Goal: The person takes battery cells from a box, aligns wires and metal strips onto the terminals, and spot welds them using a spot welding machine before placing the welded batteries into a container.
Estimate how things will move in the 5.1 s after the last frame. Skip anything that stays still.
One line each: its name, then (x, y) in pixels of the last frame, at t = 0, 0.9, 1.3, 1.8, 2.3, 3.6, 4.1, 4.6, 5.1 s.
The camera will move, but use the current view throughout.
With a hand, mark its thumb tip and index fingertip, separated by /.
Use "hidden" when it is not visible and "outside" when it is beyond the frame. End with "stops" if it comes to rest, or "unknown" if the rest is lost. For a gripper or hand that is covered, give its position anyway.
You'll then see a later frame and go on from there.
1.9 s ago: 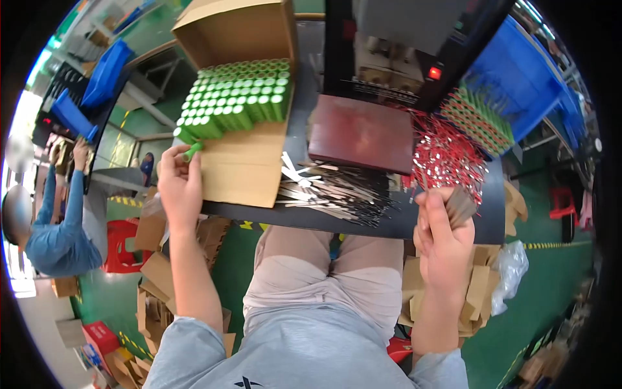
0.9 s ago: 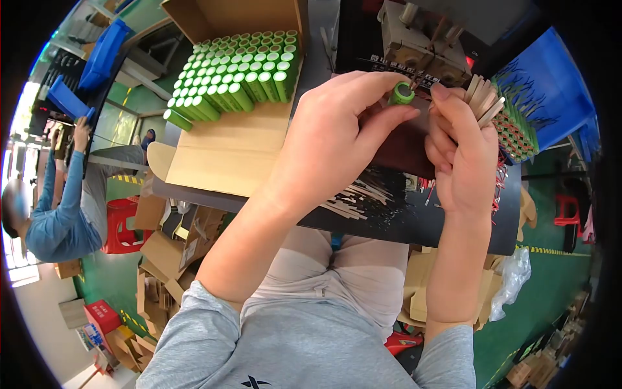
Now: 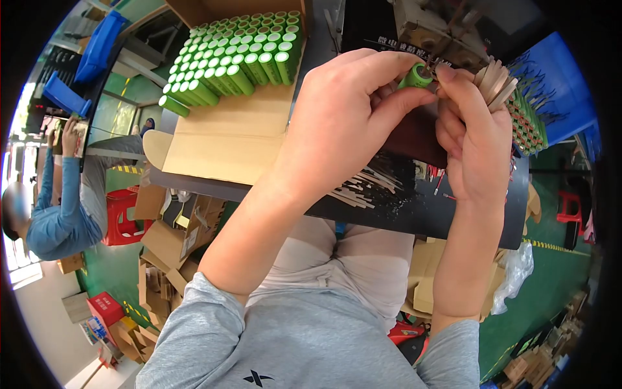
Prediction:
green battery cell: (415, 77) (392, 100) (374, 94) (409, 83) (415, 84) (416, 79) (414, 79) (423, 109) (531, 148)
bundle of metal strips with black wires: (496, 86) (512, 155) (475, 180) (514, 175) (500, 121) (498, 107) (498, 109) (511, 144) (560, 199)
metal strip with black wire: (432, 75) (437, 111) (421, 129) (404, 147) (394, 145) (388, 142) (388, 144) (392, 177) hidden
short red wire with tab: hidden hidden hidden hidden (437, 76) (433, 73) (431, 75) (442, 106) hidden
left hand: (421, 98)/(408, 68) (393, 109)/(398, 82) (387, 98)/(384, 69) (408, 102)/(409, 78) (412, 104)/(412, 71) (411, 98)/(414, 66) (411, 99)/(409, 67) (414, 132)/(422, 99) (399, 197)/(407, 205)
right hand: (444, 73)/(437, 83) (479, 131)/(473, 136) (457, 171)/(466, 168) (483, 153)/(482, 150) (448, 97)/(448, 81) (441, 82)/(439, 75) (440, 83)/(438, 78) (451, 118)/(452, 99) (531, 168)/(540, 159)

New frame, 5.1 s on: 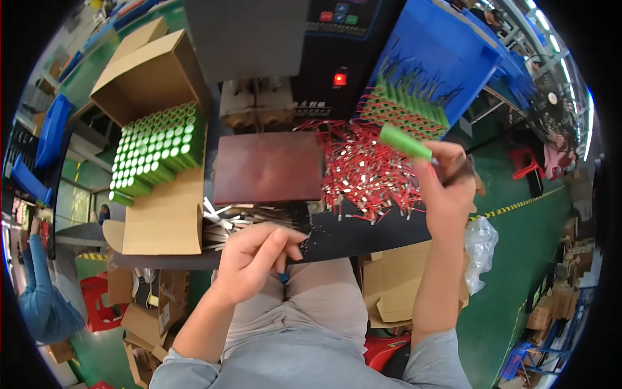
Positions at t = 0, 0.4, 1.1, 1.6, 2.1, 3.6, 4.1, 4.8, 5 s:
green battery cell: (405, 143) (388, 89) hidden hidden hidden hidden hidden hidden hidden
green battery cell: (121, 198) (121, 198) (121, 198) (121, 198) (181, 192) (272, 137) (236, 178) (260, 152) (267, 147)
bundle of metal strips with black wires: (457, 170) (398, 101) (374, 211) (370, 220) (377, 198) (318, 125) (365, 191) (367, 196) (373, 196)
metal strip with black wire: hidden hidden hidden hidden hidden (271, 135) (272, 167) (275, 207) (256, 206)
left hand: (285, 234)/(300, 238) (285, 234)/(291, 237) (247, 243)/(252, 234) (127, 215)/(108, 197) (177, 199)/(169, 182) (265, 159)/(262, 136) (237, 183)/(240, 154) (261, 163)/(255, 137) (268, 165)/(259, 147)
right hand: (410, 160)/(421, 147) (386, 95)/(397, 92) (366, 195)/(354, 202) (343, 210)/(339, 211) (342, 186)/(335, 197) (275, 130)/(274, 144) (343, 193)/(352, 181) (350, 192)/(358, 188) (354, 189)/(360, 187)

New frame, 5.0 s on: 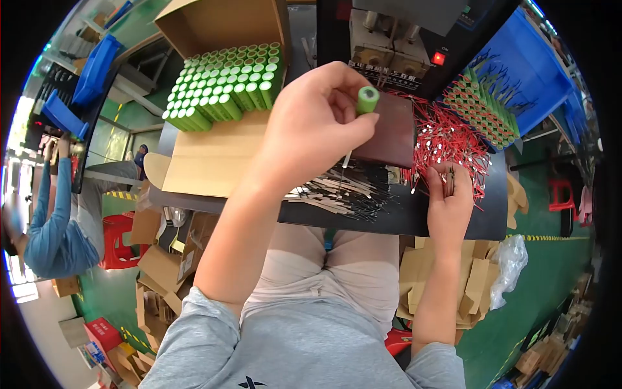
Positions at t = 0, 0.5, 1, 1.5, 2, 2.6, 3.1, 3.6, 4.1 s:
green battery cell: (366, 101) (377, 98) (376, 98) (375, 98) (374, 94) (373, 95) (401, 170) (506, 108) hidden
bundle of metal strips with black wires: (449, 181) (463, 169) (490, 155) (452, 118) (451, 114) (448, 112) (468, 191) (525, 142) (504, 137)
metal strip with black wire: (347, 159) (364, 153) (360, 154) (358, 154) (358, 154) (356, 156) (359, 236) hidden hidden
short red wire with tab: hidden hidden (447, 129) (388, 93) (387, 88) (386, 88) (421, 169) hidden hidden
left hand: (371, 118)/(363, 98) (378, 116)/(371, 91) (374, 114)/(376, 94) (375, 114)/(370, 89) (374, 112)/(368, 86) (372, 113)/(368, 88) (388, 192)/(394, 163) (373, 295)/(371, 302) (374, 328)/(369, 330)
right hand: (434, 169)/(438, 169) (443, 154)/(446, 155) (456, 141)/(453, 137) (398, 102)/(397, 93) (397, 97)/(397, 88) (395, 96)/(394, 90) (413, 178)/(412, 147) (509, 120)/(516, 124) (491, 119)/(486, 117)

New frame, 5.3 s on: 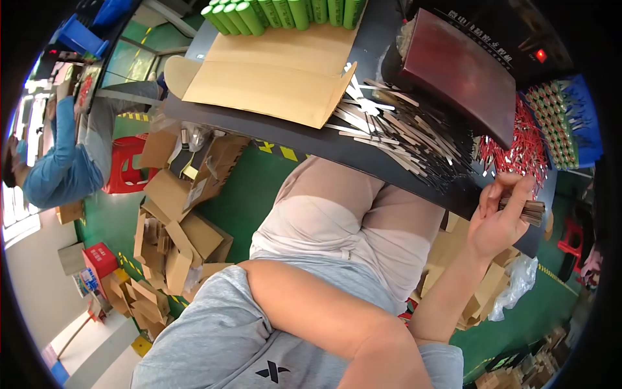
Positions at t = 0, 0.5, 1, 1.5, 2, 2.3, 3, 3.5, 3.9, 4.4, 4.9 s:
green battery cell: hidden hidden hidden hidden hidden hidden hidden (249, 23) (289, 24) (471, 50) (500, 55)
bundle of metal strips with black wires: (527, 211) (528, 211) (530, 210) (530, 212) (531, 211) (531, 211) (524, 203) (523, 195) (534, 209) (560, 202) (571, 99)
metal strip with black wire: hidden hidden hidden hidden hidden hidden hidden hidden hidden (545, 158) (530, 64)
right hand: (531, 180)/(503, 178) (526, 178)/(500, 172) (528, 176)/(500, 168) (527, 178)/(501, 171) (526, 179)/(499, 173) (527, 179)/(499, 171) (526, 171)/(494, 166) (532, 175)/(512, 169) (528, 177)/(510, 171) (545, 168)/(534, 164) (541, 79)/(533, 88)

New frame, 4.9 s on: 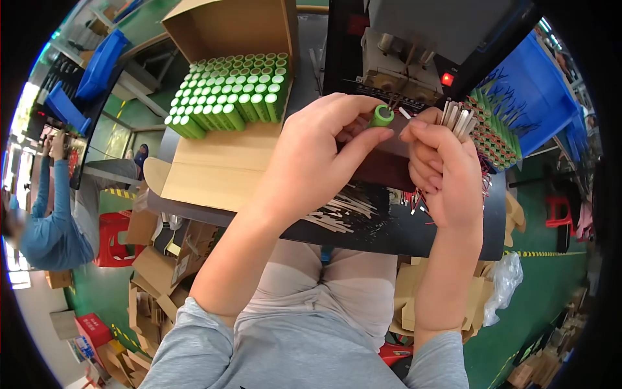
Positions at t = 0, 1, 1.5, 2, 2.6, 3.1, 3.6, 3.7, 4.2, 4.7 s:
green battery cell: (380, 118) (381, 118) (378, 123) (335, 133) (375, 122) (379, 120) (381, 117) (382, 116) (381, 117) (395, 179)
bundle of metal strips with black wires: (457, 120) (446, 109) (462, 140) (437, 201) (465, 205) (457, 153) (455, 144) (456, 142) (454, 142) (464, 204)
metal strip with black wire: (405, 114) (395, 115) (406, 130) (371, 143) (359, 175) (360, 176) (361, 173) (362, 173) (362, 171) (360, 244)
short red wire with tab: hidden hidden hidden hidden (442, 184) (396, 118) (396, 112) (396, 111) (394, 112) (419, 180)
left hand: (377, 134)/(377, 106) (377, 134)/(372, 106) (371, 141)/(374, 114) (351, 137)/(352, 115) (376, 138)/(373, 118) (379, 140)/(375, 114) (380, 135)/(374, 107) (380, 135)/(374, 106) (378, 136)/(374, 110) (386, 203)/(385, 178)
right hand: (418, 122)/(411, 135) (405, 114)/(402, 132) (433, 125)/(419, 149) (422, 195)/(429, 188) (443, 188)/(444, 182) (410, 130)/(410, 121) (404, 124)/(402, 115) (404, 123)/(402, 113) (403, 124)/(402, 114) (413, 189)/(412, 154)

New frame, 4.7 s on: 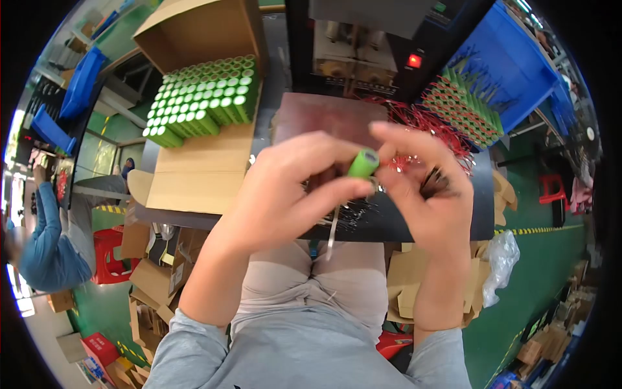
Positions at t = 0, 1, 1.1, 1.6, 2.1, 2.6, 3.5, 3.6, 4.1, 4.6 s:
bundle of metal strips with black wires: (436, 183) (492, 146) (496, 172) (505, 318) (421, 266) (458, 267) (448, 283) stops
left hand: (355, 190)/(352, 165) (359, 337)/(360, 337) (358, 337)/(357, 336) (357, 325)/(355, 328) (356, 359)/(369, 359) outside outside outside outside outside
right hand: (381, 173)/(375, 137) (478, 124)/(478, 120) (475, 145)/(476, 140) (502, 333)/(497, 306) (490, 327)/(482, 297) (539, 343)/(536, 298) (537, 358)/(528, 305) (538, 360)/(529, 309) (537, 368)/(526, 314) (533, 377)/(521, 319)

